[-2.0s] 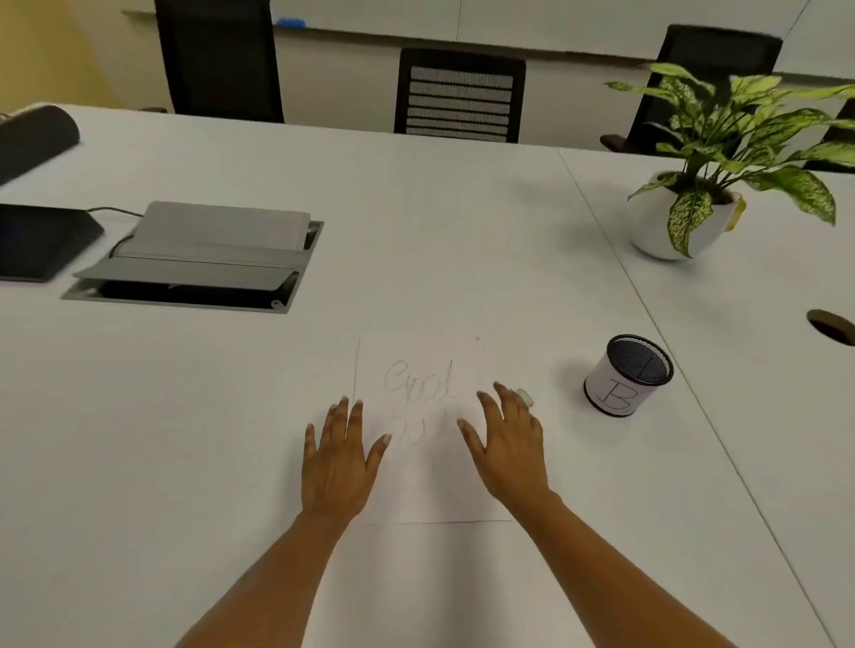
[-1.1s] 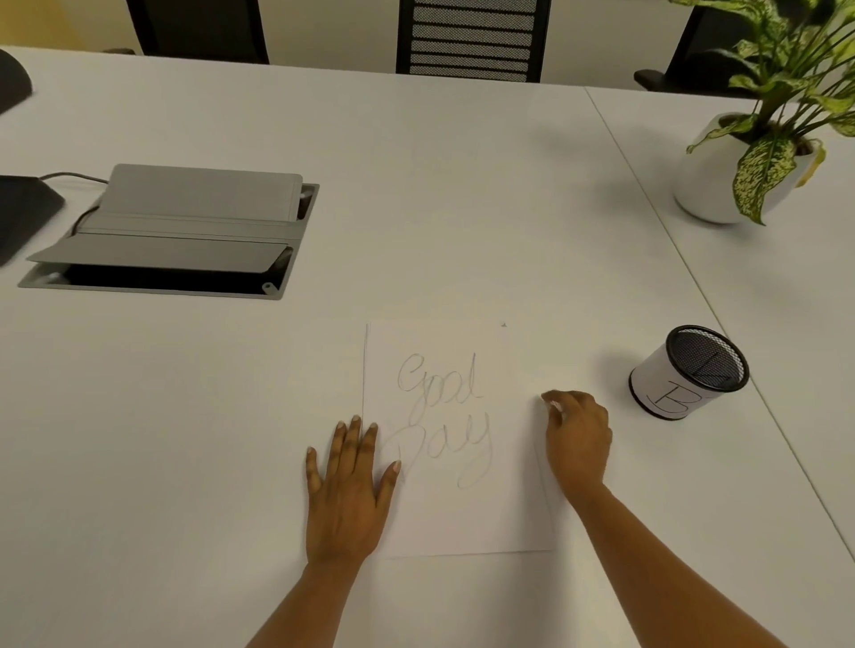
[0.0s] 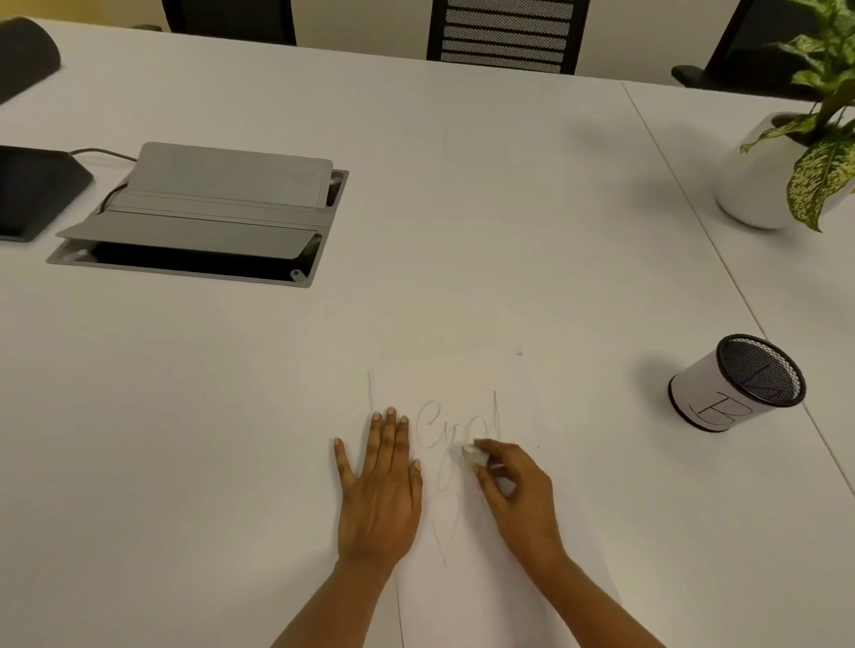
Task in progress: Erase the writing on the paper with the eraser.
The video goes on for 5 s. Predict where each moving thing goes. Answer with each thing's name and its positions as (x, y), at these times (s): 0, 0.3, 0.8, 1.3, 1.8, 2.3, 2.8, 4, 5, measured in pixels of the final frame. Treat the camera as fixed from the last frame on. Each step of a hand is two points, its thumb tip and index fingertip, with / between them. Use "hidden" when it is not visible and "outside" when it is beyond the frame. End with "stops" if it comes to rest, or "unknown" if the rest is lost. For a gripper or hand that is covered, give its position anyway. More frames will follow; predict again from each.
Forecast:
small white eraser: (474, 454) (422, 444) (421, 443) (421, 438) (423, 427) (426, 417) (436, 429) (443, 396) (441, 399)
right hand: (475, 464)/(473, 441) (427, 441)/(420, 425) (420, 441)/(416, 430) (419, 424)/(413, 414) (422, 421)/(417, 412) (428, 405)/(425, 397) (435, 425)/(433, 414) (444, 391)/(441, 389) (442, 391)/(438, 388)

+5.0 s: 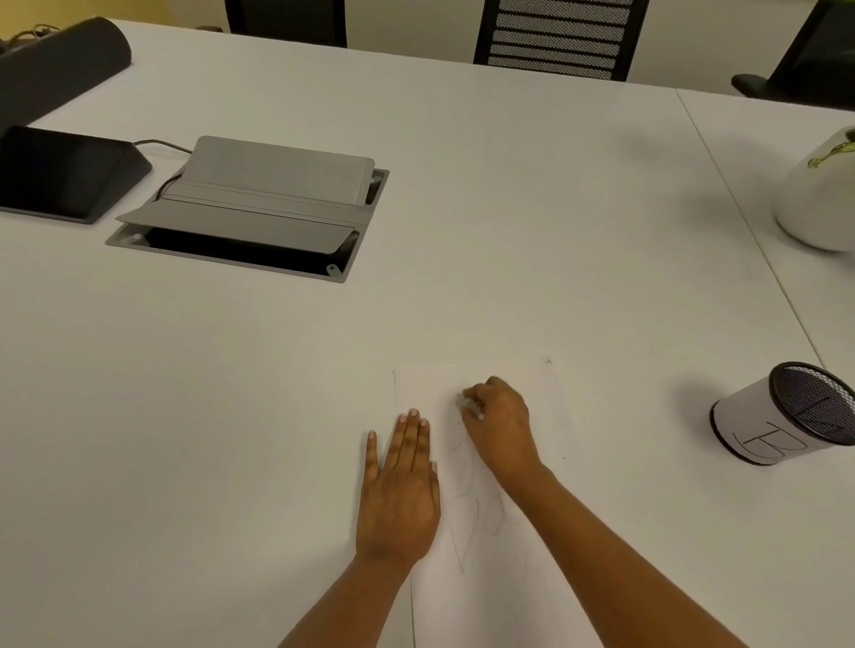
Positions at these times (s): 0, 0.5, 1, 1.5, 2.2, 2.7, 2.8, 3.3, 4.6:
small white eraser: (468, 404) (480, 426) (477, 424) (484, 413) (465, 461) (473, 456) (466, 485) (483, 452) (483, 459)
left hand: (428, 457)/(417, 428) (429, 461)/(417, 428) (428, 458)/(417, 425) (426, 455)/(416, 428) (428, 456)/(417, 428) (428, 454)/(415, 420) (427, 454)/(415, 425) (469, 484)/(427, 432) (488, 545)/(432, 411)
right hand: (469, 395)/(465, 393) (470, 427)/(466, 422) (475, 419)/(473, 412) (482, 411)/(482, 405) (462, 458)/(459, 450) (466, 461)/(463, 455) (458, 484)/(456, 479) (479, 442)/(481, 434) (480, 451)/(481, 444)

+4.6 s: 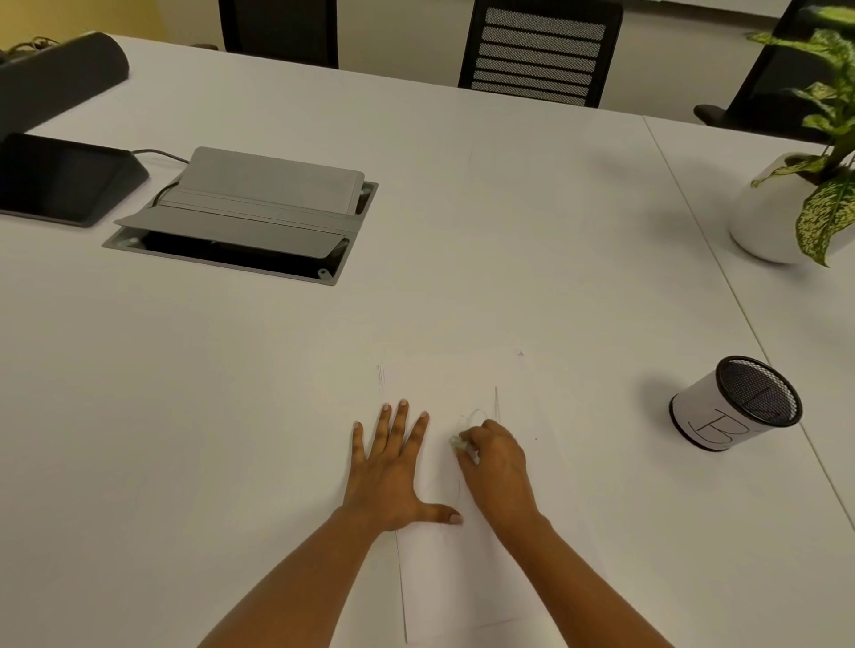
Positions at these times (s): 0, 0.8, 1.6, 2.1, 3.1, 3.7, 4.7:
small white eraser: (464, 445) (450, 473) (462, 418) (453, 456) (479, 423) (474, 410) (489, 432)
right hand: (460, 437)/(461, 431) (443, 464)/(443, 460) (457, 409)/(459, 410) (452, 444)/(451, 438) (475, 420)/(475, 419) (468, 406)/(467, 406) (482, 425)/(484, 423)

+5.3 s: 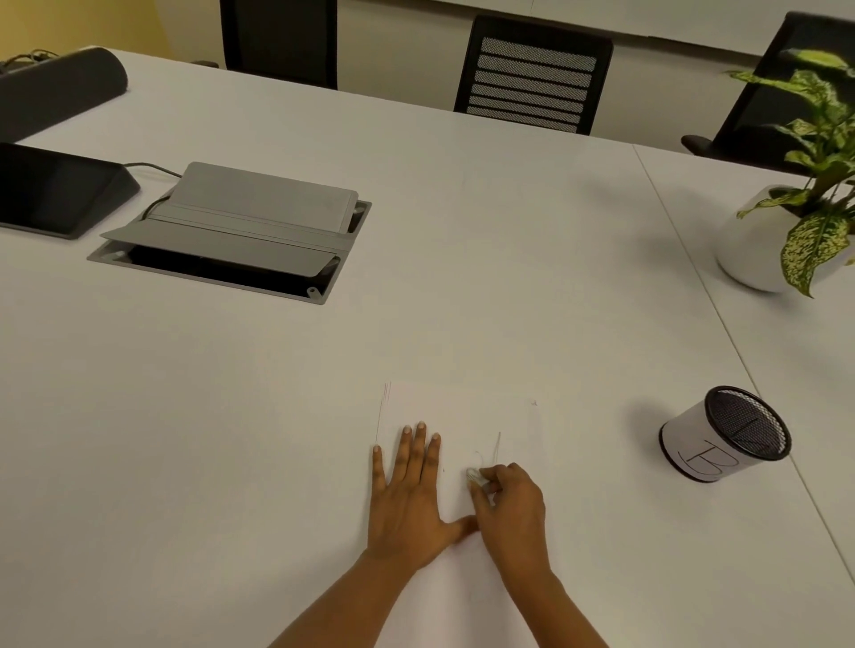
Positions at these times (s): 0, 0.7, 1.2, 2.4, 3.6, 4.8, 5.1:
small white eraser: (478, 478) (488, 459) (480, 450) (481, 466) (483, 499) (473, 480) (476, 468)
right hand: (474, 474)/(476, 471) (486, 452)/(487, 453) (479, 446)/(481, 441) (479, 457)/(481, 454) (474, 484)/(478, 489) (466, 476)/(468, 481) (470, 462)/(474, 464)

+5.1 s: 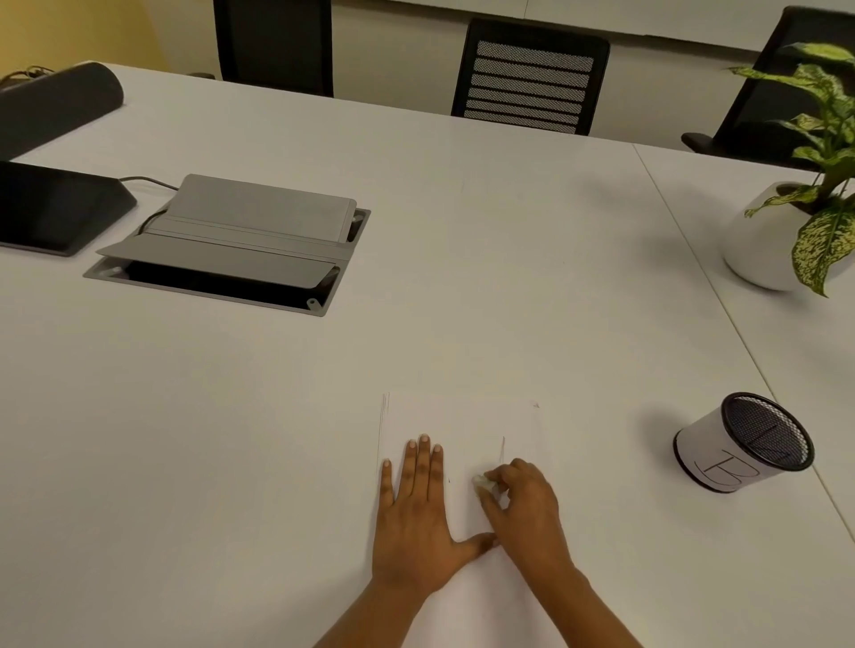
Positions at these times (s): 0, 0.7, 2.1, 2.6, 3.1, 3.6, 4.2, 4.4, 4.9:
small white eraser: (485, 484) (504, 462) (520, 489) (522, 488) (516, 501) (518, 454) (509, 459) (501, 480) (514, 456)
white sheet of paper with pencil writing: (462, 526) (462, 525) (466, 526) (466, 528) (445, 529) stops
left hand: (496, 521)/(430, 456) (498, 524)/(431, 454) (499, 525)/(447, 456) (498, 527)/(448, 456) (517, 521)/(459, 462) (524, 531)/(459, 464) (525, 531)/(459, 465) (517, 520)/(458, 464) (521, 529)/(457, 461)
right hand: (479, 477)/(483, 480) (498, 455)/(504, 466) (514, 482)/(515, 494) (517, 482)/(523, 492) (501, 491)/(506, 497) (514, 448)/(517, 454) (503, 456)/(507, 459) (495, 473)/(499, 485) (505, 449)/(511, 453)

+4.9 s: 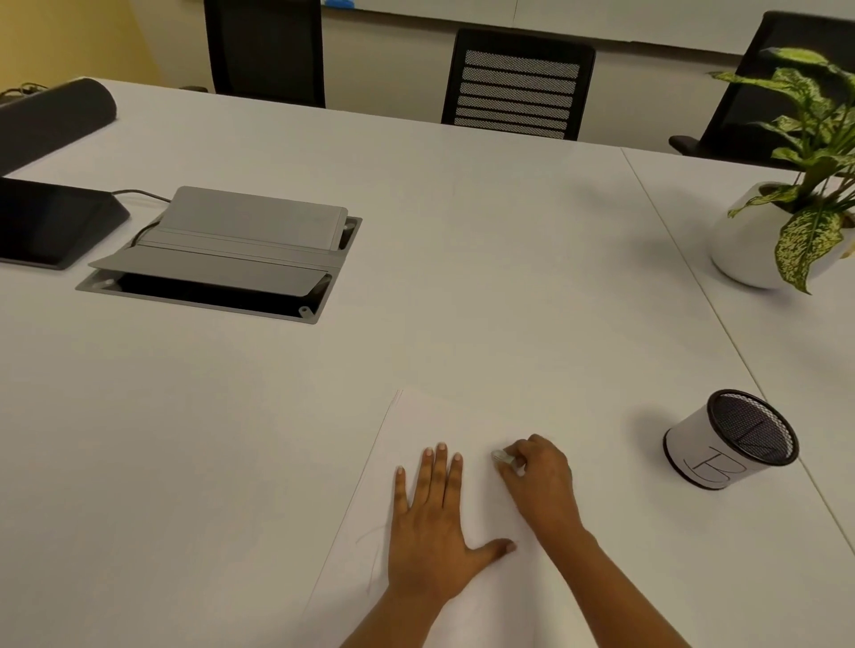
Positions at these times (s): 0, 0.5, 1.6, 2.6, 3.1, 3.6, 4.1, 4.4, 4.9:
small white eraser: (505, 458) (505, 519) (472, 516) (451, 502) (466, 501) (449, 516) (428, 537) (468, 497) (483, 485)
white sheet of paper with pencil writing: (438, 530) (440, 529) (489, 522) (489, 528) (488, 526) (489, 526) (490, 526) (484, 523) (493, 513)
left hand: (513, 531)/(449, 465) (511, 525)/(450, 464) (443, 595)/(427, 448) (438, 602)/(432, 451) (437, 602)/(431, 449) (441, 600)/(432, 449) (440, 602)/(432, 450) (441, 596)/(431, 449) (457, 597)/(439, 457)
right hand: (497, 452)/(502, 456) (494, 503)/(497, 503) (464, 517)/(460, 517) (444, 489)/(443, 493) (457, 490)/(458, 496) (443, 498)/(445, 504) (419, 518)/(422, 519) (461, 484)/(471, 494) (479, 474)/(481, 481)

